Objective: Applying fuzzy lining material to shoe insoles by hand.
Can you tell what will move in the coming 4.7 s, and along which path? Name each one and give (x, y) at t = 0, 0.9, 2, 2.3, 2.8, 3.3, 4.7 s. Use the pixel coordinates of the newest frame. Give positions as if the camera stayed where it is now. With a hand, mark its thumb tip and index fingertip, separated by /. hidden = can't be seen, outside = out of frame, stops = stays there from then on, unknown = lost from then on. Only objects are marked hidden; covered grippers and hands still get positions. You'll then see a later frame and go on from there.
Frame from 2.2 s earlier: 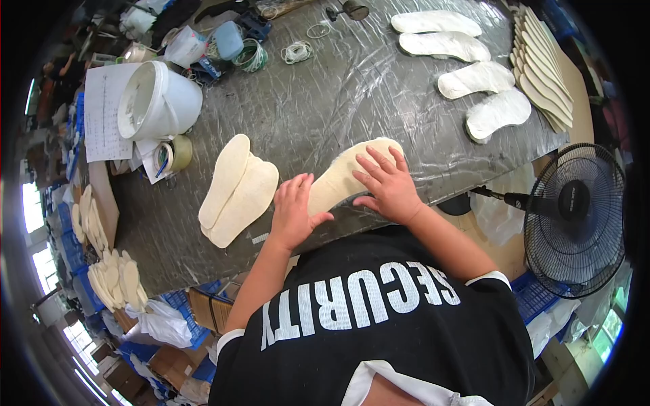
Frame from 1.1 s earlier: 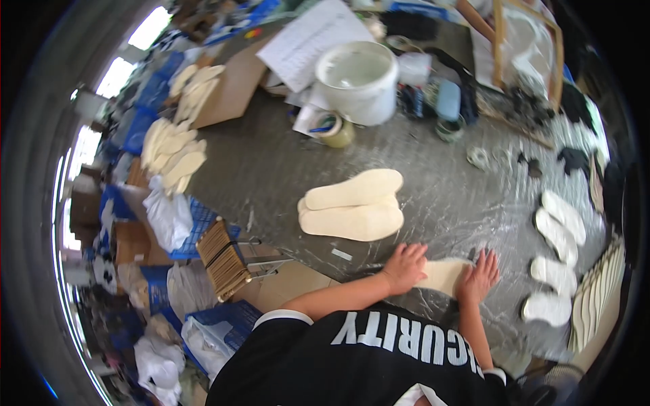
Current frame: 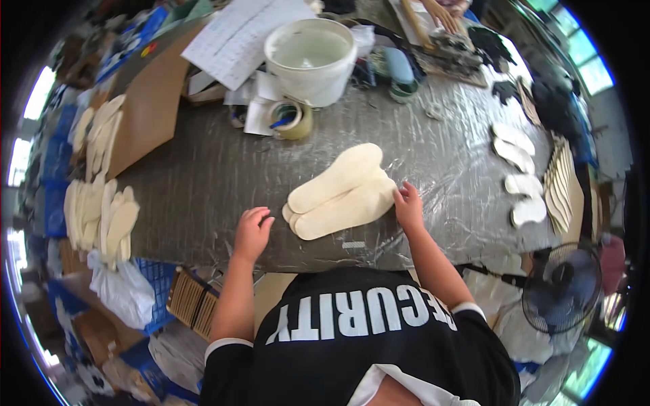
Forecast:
cream felt insole: (345, 212) (388, 239) (349, 252) (306, 239) (294, 250) (330, 233) (385, 239)
white fuzzy lining: (528, 211) (528, 211) (499, 233) (445, 237) (419, 238) (441, 242) (456, 228)
left hand: (270, 217)/(266, 210) (323, 182)/(317, 168) (367, 249)/(362, 237) (330, 239)/(340, 220) (309, 244)/(332, 234) (354, 261)/(351, 223) unknown
right hand: (395, 195)/(406, 185) (431, 251)/(436, 249) (449, 245)/(452, 246) (377, 256)/(378, 251) (346, 256)/(345, 251) (379, 252)/(372, 241) (434, 253)/(427, 237)

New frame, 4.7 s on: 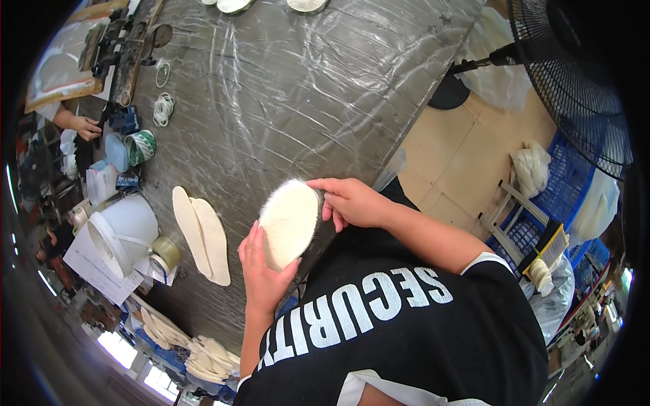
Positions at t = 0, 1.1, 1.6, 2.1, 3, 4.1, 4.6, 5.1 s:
cream felt insole: (287, 227) (289, 223) (297, 223) (301, 231) (300, 233) (292, 238) (286, 238) (267, 253)
white fuzzy lining: (281, 191) (284, 187) (266, 193) (249, 208) (234, 225) (207, 260) (201, 275) (186, 329)
right hand: (327, 198)/(307, 188) (326, 199)/(307, 187) (331, 209)/(319, 188) (339, 244)/(290, 210) (342, 235)/(294, 205) (325, 242)/(272, 226) (313, 242)/(266, 231) (288, 257)/(246, 257)

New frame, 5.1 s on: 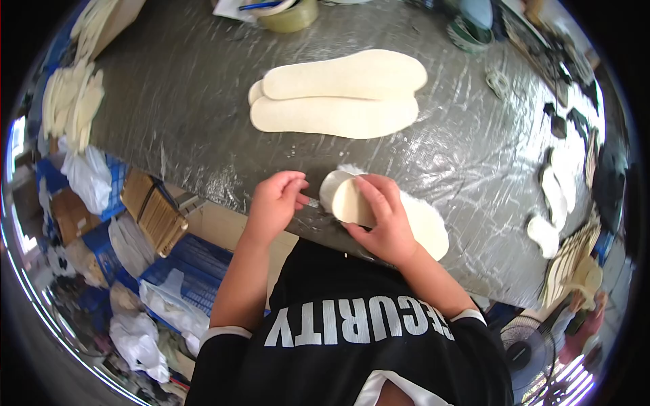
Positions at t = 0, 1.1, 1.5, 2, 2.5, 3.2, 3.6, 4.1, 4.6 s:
cream felt insole: (362, 205) (375, 205) (378, 203) (382, 202) (376, 210) (381, 220) (364, 209) (391, 229) (392, 250)
white fuzzy lining: (343, 175) (354, 181) (358, 178) (363, 175) (371, 181) (370, 190) (333, 213) (383, 241) (389, 259)
left hand: (298, 179)/(304, 176) (338, 197)/(341, 199) (343, 198)/(345, 200) (348, 198)/(348, 199) (343, 210)/(336, 188) (333, 206)/(334, 190) (319, 176)/(320, 166) (335, 200)/(334, 177) (357, 239)/(365, 236)
right hand: (349, 223)/(356, 180) (366, 224)/(373, 173) (366, 223)/(375, 171) (367, 221)/(377, 172) (365, 212)/(381, 165) (366, 179)/(361, 176) (367, 240)/(361, 170) (380, 235)/(349, 183) (378, 236)/(339, 208)

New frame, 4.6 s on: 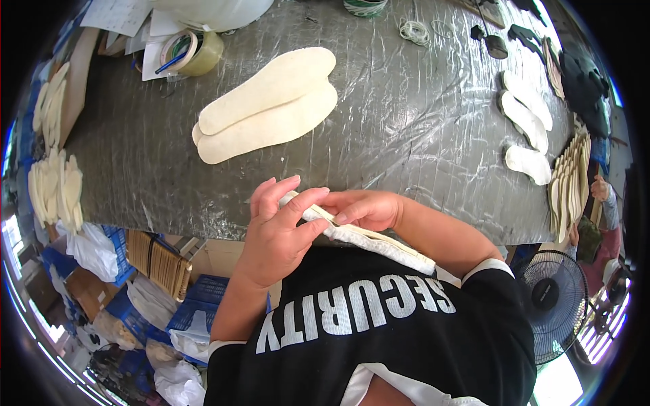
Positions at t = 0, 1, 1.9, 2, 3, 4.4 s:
cream felt insole: (355, 229) (347, 221) (332, 217) (330, 217) (333, 232) (300, 244)
white fuzzy lining: (355, 240) (344, 228) (328, 227) (325, 228) (320, 210) (306, 228)
left hand: (316, 230)/(321, 225) (309, 222)/(308, 221) (299, 225)/(298, 213) (300, 225)/(299, 213) (296, 222)/(286, 197) (293, 230)/(292, 230)
right hand: (336, 221)/(299, 208) (356, 236)/(342, 221) (342, 228)/(354, 217) (337, 229)/(349, 217) (330, 202)/(321, 206) (312, 242)/(315, 233)

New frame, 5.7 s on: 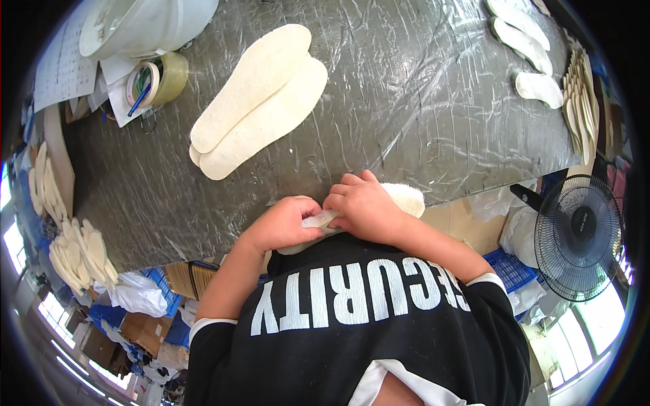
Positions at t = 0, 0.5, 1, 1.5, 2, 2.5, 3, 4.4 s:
cream felt insole: (331, 229) (332, 229) (337, 219) (333, 227) (370, 206) stops
white fuzzy lining: (321, 219) (325, 218) (324, 207) (313, 214) (383, 184) (373, 175) (378, 181) (376, 182)
left hand: (319, 236)/(317, 222) (319, 230)/(321, 220) (311, 228)/(312, 199) (300, 234)/(296, 213) (294, 223)/(297, 223) (294, 237)/(295, 236) (296, 229)/(298, 226) (292, 242)/(291, 237)
right hand: (336, 226)/(333, 211) (336, 228)/(335, 212) (345, 220)/(342, 201) (326, 222)/(322, 207) (314, 233)/(305, 223) (310, 239)/(302, 233) (316, 238)/(310, 235) (310, 232)/(311, 225)

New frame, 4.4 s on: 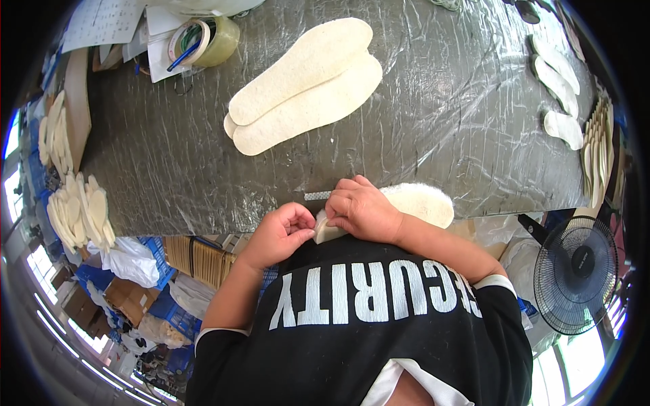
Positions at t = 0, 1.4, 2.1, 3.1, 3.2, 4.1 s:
cream felt insole: (396, 207) (376, 223) (404, 204) stops
white fuzzy lining: (406, 188) (423, 188) (414, 183) stops
left hand: (314, 233)/(313, 227) (326, 235)/(325, 232) (325, 219)/(323, 223) (325, 219)/(323, 214) (324, 219)/(323, 216) (328, 227)/(323, 224)
right hand: (332, 226)/(336, 218) (337, 207)/(331, 198) (344, 226)/(341, 217) (340, 218)/(342, 212) (340, 218)/(341, 211) (342, 225)/(339, 210)

